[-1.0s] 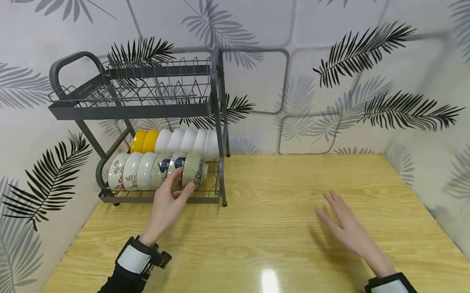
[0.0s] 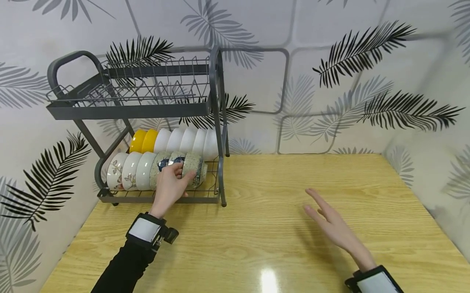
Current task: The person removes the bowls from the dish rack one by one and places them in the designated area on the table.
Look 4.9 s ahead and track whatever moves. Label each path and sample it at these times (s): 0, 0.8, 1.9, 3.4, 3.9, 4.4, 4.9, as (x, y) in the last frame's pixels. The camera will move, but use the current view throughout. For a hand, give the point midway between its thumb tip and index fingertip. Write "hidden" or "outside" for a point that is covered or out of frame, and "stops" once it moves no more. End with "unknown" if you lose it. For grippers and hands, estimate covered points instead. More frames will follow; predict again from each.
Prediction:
speckled gray-green bowl with blue pattern: (194, 170) (195, 170) (222, 184) (255, 210) (276, 205) (295, 202) (297, 195)
left hand: (195, 165) (197, 168) (220, 195) (251, 221) (248, 215) stops
right hand: (301, 193) (295, 191) (278, 187) (262, 227) (280, 220) (296, 215) (296, 210)

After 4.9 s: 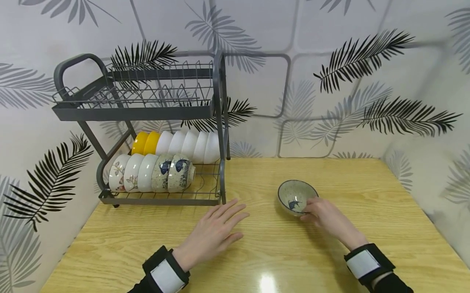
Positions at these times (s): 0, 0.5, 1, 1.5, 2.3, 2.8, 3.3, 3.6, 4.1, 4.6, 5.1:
speckled gray-green bowl with blue pattern: (298, 198) (297, 187) (297, 183) stops
left hand: (246, 218) (241, 215) (235, 210) (227, 201) (206, 185) (199, 179) (193, 174) (186, 169) (182, 168) (186, 171) (187, 173)
right hand: (297, 213) (296, 201) (295, 196) (296, 192) (298, 196) (297, 202) (296, 204) (295, 205) stops

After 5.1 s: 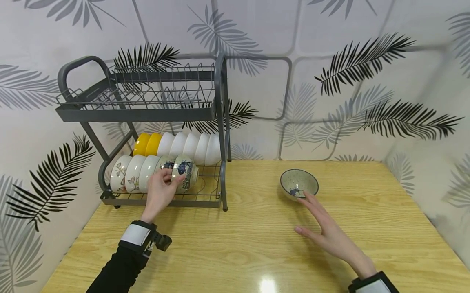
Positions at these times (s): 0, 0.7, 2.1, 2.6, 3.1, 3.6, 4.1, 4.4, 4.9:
speckled gray-green bowl with blue pattern: (184, 173) (188, 173) (217, 193) (236, 209) (250, 220) (252, 222) (255, 224) (258, 222) (282, 201)
left hand: (188, 174) (188, 177) (220, 205) (238, 222) (247, 232) (247, 234) (250, 235) (251, 233) (244, 221)
right hand: (292, 208) (294, 207) (293, 201) (280, 210) (269, 219) (259, 236) (263, 240) (265, 238) (286, 217)

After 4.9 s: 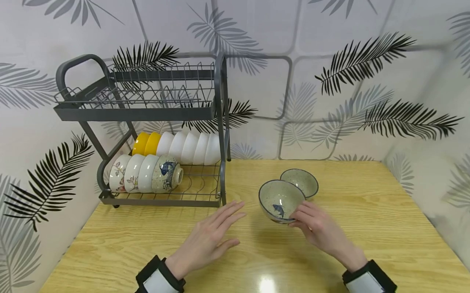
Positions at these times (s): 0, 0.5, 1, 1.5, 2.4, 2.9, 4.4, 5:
speckled gray-green bowl with blue pattern: (282, 201) (300, 178) stops
left hand: (243, 221) (242, 221) (241, 221) (240, 221) (226, 206) (214, 197) (175, 171) (173, 168)
right hand: (286, 216) (299, 193) (297, 192) (296, 193) (293, 198) (292, 202) (291, 209) (290, 209)

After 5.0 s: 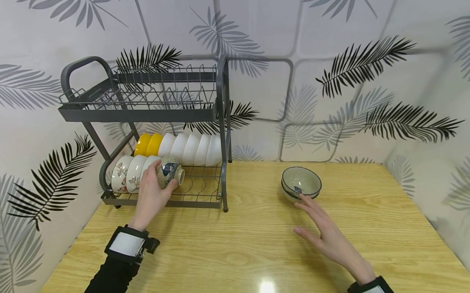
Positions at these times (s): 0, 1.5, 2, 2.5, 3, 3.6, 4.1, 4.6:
speckled gray-green bowl with blue pattern: (169, 173) (172, 174) (181, 174) (188, 176) (200, 181) (228, 204) (242, 217) (248, 222)
left hand: (174, 168) (176, 166) (183, 170) (192, 180) (208, 193) (230, 218) (241, 232) (244, 237)
right hand: (291, 211) (289, 211) (290, 209) (289, 209) (288, 207) (281, 208) (266, 222) (259, 234)

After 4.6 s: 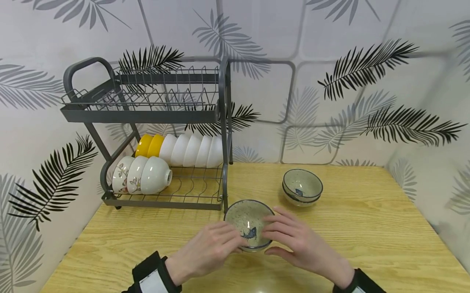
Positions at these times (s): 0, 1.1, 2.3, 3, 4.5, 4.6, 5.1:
speckled gray-green bowl with blue pattern: (250, 225) (259, 228) (300, 182) (305, 179) stops
right hand: (261, 237) (265, 245) (299, 197) (300, 192) (288, 182) stops

